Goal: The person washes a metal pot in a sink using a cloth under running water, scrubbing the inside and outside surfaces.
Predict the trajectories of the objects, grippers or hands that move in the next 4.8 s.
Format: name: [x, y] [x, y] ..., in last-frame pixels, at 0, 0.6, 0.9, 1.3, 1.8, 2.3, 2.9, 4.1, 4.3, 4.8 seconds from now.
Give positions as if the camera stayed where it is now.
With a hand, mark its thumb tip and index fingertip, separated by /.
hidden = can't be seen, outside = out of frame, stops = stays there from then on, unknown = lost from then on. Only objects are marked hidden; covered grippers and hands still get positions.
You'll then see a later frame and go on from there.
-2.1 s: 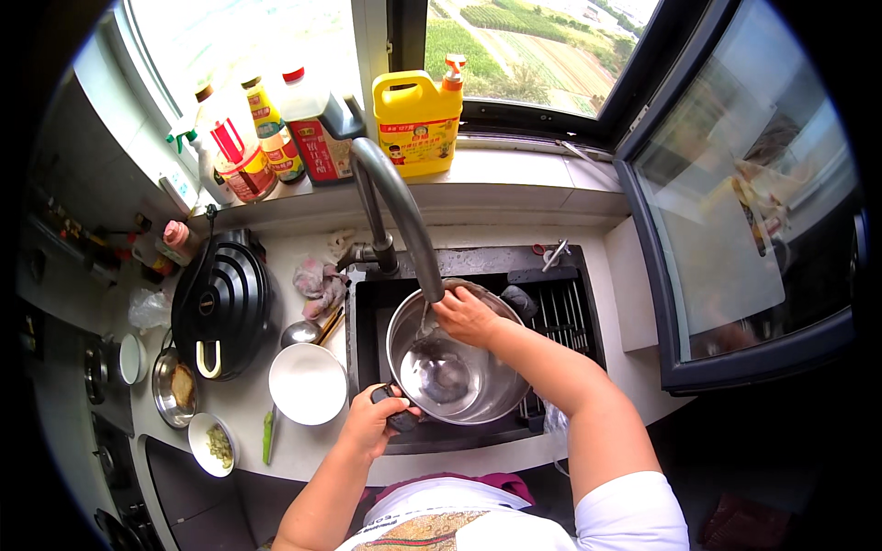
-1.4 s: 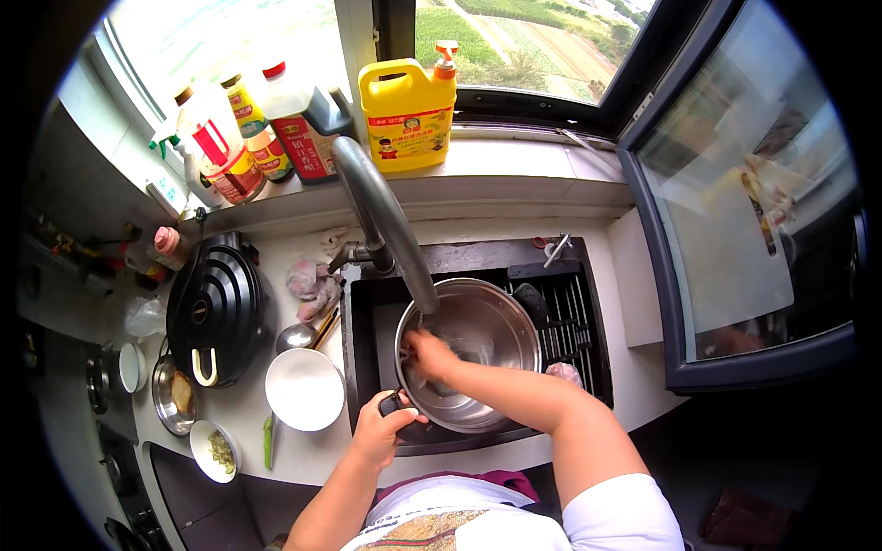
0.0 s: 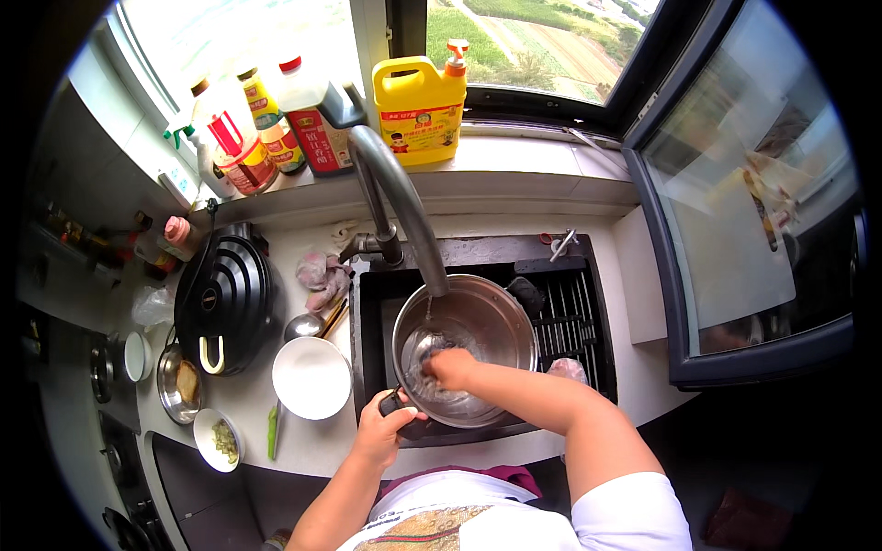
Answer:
steel pot with black handles: [464, 350] [453, 352] [448, 345] [470, 359] [504, 368] [451, 346] [450, 335] [470, 330] [467, 327] [454, 334]
gray dishcloth: [430, 364] [467, 407] [486, 370] [470, 353] [450, 348] [487, 377] [407, 392] [451, 321] [451, 321] [427, 323]
left hand: [413, 412]/[405, 400] [408, 406]/[401, 396] [394, 395]/[395, 393] [400, 399]/[414, 401] [437, 409]/[459, 425] [399, 391]/[407, 391] [398, 405]/[398, 395] [411, 394]/[406, 388] [409, 394]/[405, 386] [399, 396]/[398, 388]
right hand: [433, 369]/[432, 363] [473, 409]/[468, 407] [482, 390]/[492, 368] [461, 383]/[489, 346] [446, 383]/[477, 343] [473, 401]/[504, 371] [426, 406]/[416, 399] [339, 276]/[345, 251] [333, 278]/[340, 254] [417, 336]/[413, 325]

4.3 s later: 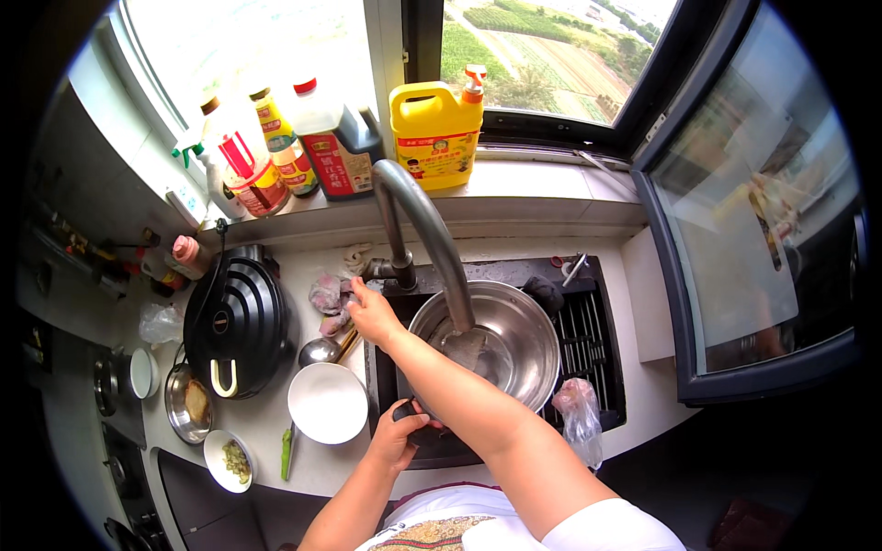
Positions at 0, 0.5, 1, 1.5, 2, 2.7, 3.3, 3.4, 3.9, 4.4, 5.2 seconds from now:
steel pot with black handles: [484, 353] [471, 359] [465, 373] [462, 381] [451, 383] [455, 372] [466, 378] [480, 383] [461, 377] [454, 383] [462, 391]
gray dishcloth: [467, 346] [442, 348] [446, 369] [405, 375] [436, 429] [381, 393] [478, 340] [442, 347] [399, 386] [502, 325] [460, 426]
left hand: [427, 419]/[422, 411] [417, 421]/[416, 413] [411, 438]/[407, 428] [409, 446]/[407, 436] [406, 446]/[403, 440] [408, 440]/[405, 430] [419, 445]/[418, 437] [425, 447]/[424, 437] [409, 440]/[407, 433] [402, 438]/[403, 426] [403, 441]/[401, 431]
right hand: [348, 304]/[353, 279] [432, 361]/[427, 350] [431, 377]/[422, 370] [406, 388]/[410, 373] [434, 434]/[427, 427] [381, 399]/[388, 378] [470, 343]/[479, 345] [442, 355]/[451, 348] [408, 400]/[400, 389] [489, 360]/[487, 354] [469, 436]/[463, 426]

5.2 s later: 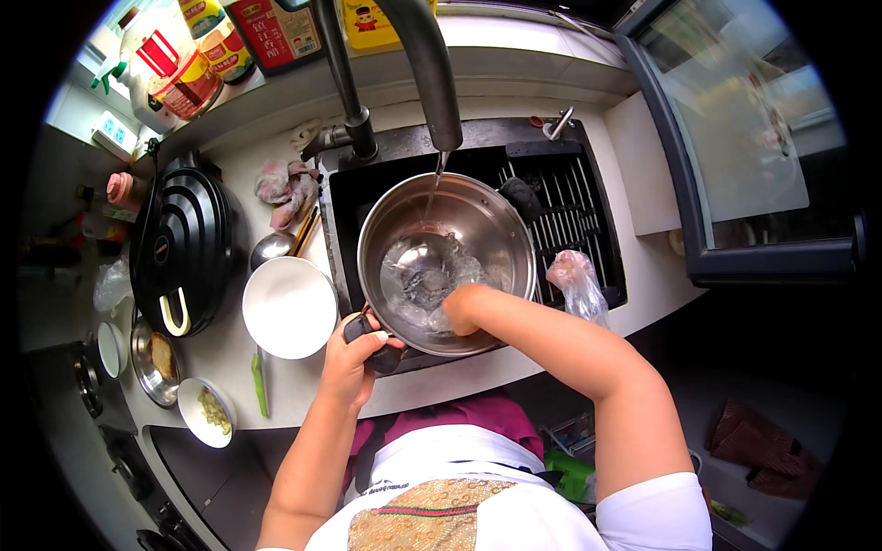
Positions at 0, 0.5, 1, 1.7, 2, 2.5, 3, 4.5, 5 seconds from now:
steel pot with black handles: [446, 263] [447, 274] [466, 271] [464, 273] [462, 251] [443, 261] [444, 271] [456, 270] [454, 262]
gray dishcloth: [446, 314] [452, 200] [408, 289] [398, 263] [378, 250] [506, 317] [458, 213] [461, 194] [354, 259]
left hand: [383, 338]/[378, 325] [385, 345]/[379, 335] [399, 341]/[391, 330] [399, 352]/[391, 338] [394, 335]/[391, 316] [375, 338]/[371, 323] [381, 354]/[373, 342] [395, 355]/[387, 342] [392, 349]/[390, 332]
right hand: [458, 324]/[449, 314] [454, 232]/[451, 228] [414, 324]/[398, 297] [393, 271]/[391, 259] [375, 257]/[377, 243] [523, 312]/[504, 311] [481, 262]/[471, 249] [464, 185]/[464, 192] [355, 275]/[371, 253]

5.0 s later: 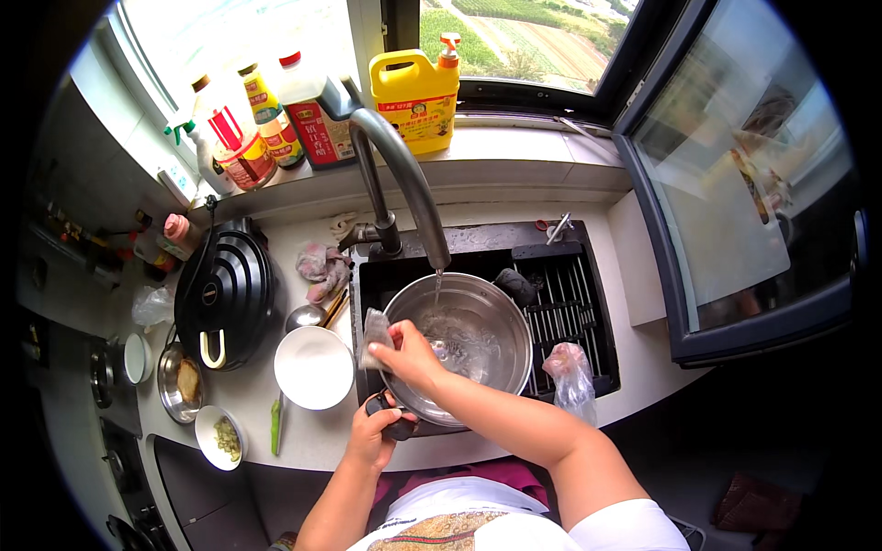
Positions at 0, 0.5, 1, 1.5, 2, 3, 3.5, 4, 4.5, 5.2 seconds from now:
steel pot with black handles: [455, 349] [452, 350] [456, 351] [457, 353] [450, 347] [467, 353] [455, 347] [469, 352] [459, 346] [505, 366]
gray dishcloth: [375, 337] [492, 388] [507, 335] [417, 404] [475, 311] [410, 338] [436, 395] [456, 297] [496, 360] [448, 317]
left hand: [395, 411]/[396, 399] [393, 412]/[389, 400] [397, 414]/[393, 402] [397, 417]/[393, 406] [396, 411]/[392, 399] [403, 411]/[400, 399] [392, 403]/[391, 392] [390, 403]/[394, 394] [387, 386]/[389, 383] [440, 423]/[444, 399]
right hand: [374, 350]/[389, 334] [506, 393]/[501, 391] [510, 347]/[509, 333] [432, 416]/[415, 404] [485, 360]/[472, 341] [409, 332]/[408, 334] [423, 400]/[427, 404] [484, 331]/[471, 315] [478, 402]/[500, 379] [451, 371]/[479, 324]

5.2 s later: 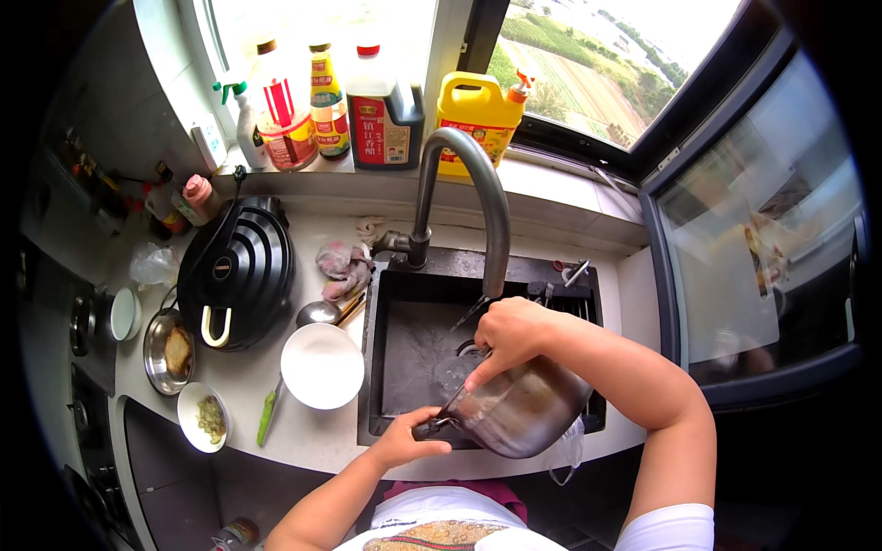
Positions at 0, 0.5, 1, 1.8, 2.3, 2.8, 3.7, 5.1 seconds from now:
steel pot with black handles: [518, 394] [477, 381] [459, 358] [468, 366] [438, 370] [460, 362] stops
gray dishcloth: [475, 340] [424, 317] [440, 327] [436, 346] [483, 316] [476, 326] [462, 323] [460, 376]
left hand: [444, 439]/[450, 416] [427, 424]/[433, 401] [419, 414]/[423, 392] [413, 432]/[418, 406] [378, 448]/[383, 415] [409, 419]/[415, 391] [418, 400]/[427, 375] [413, 372]/[424, 357]
right hand: [474, 392]/[501, 351] [428, 336]/[432, 311] [432, 347]/[436, 309] [424, 377]/[423, 336] [481, 305]/[461, 317] [456, 364]/[468, 322] [449, 355]/[447, 321] [455, 403]/[452, 375]

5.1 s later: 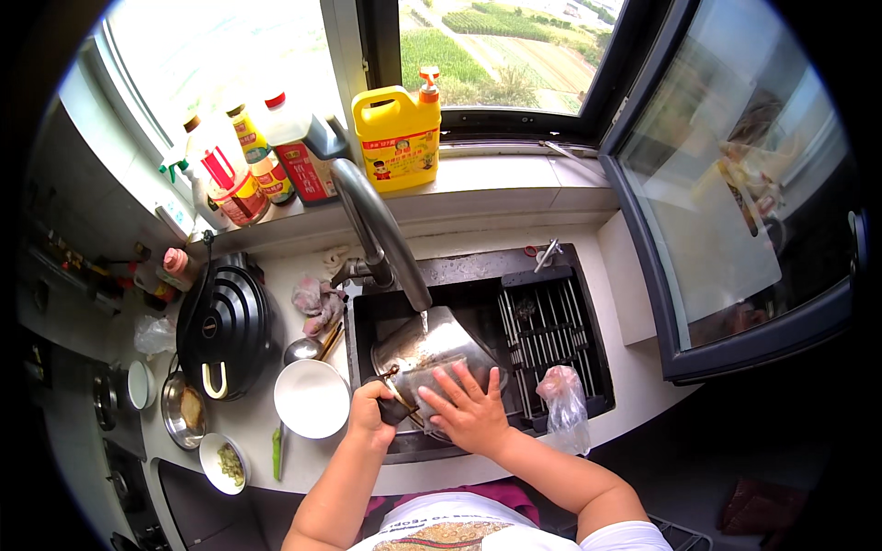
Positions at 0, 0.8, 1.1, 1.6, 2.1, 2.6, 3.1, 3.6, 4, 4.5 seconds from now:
steel pot with black handles: [438, 371] [434, 372] [428, 381] [422, 361] [447, 338] [434, 345] [437, 362] [428, 357] [427, 392] [443, 377]
gray dishcloth: [436, 386] [477, 323] [424, 346] [482, 312] [409, 332] [506, 341] [509, 320] [461, 306] [451, 342] [432, 318]
left hand: [389, 390]/[399, 374] [361, 424]/[376, 402] [353, 436]/[357, 420] [341, 410]/[346, 405] [362, 379]/[375, 365] [359, 409]/[368, 397] [385, 433]/[391, 420] [360, 384]/[363, 379] [417, 353]/[406, 324] [426, 340]/[417, 340]
right hand: [436, 413]/[426, 387] [476, 335]/[473, 311] [428, 379]/[418, 341] [490, 314]/[473, 307] [403, 370]/[401, 336] [508, 342]/[500, 334] [504, 314]/[490, 324] [452, 314]/[458, 321] [442, 354]/[446, 351] [423, 339]/[423, 291]

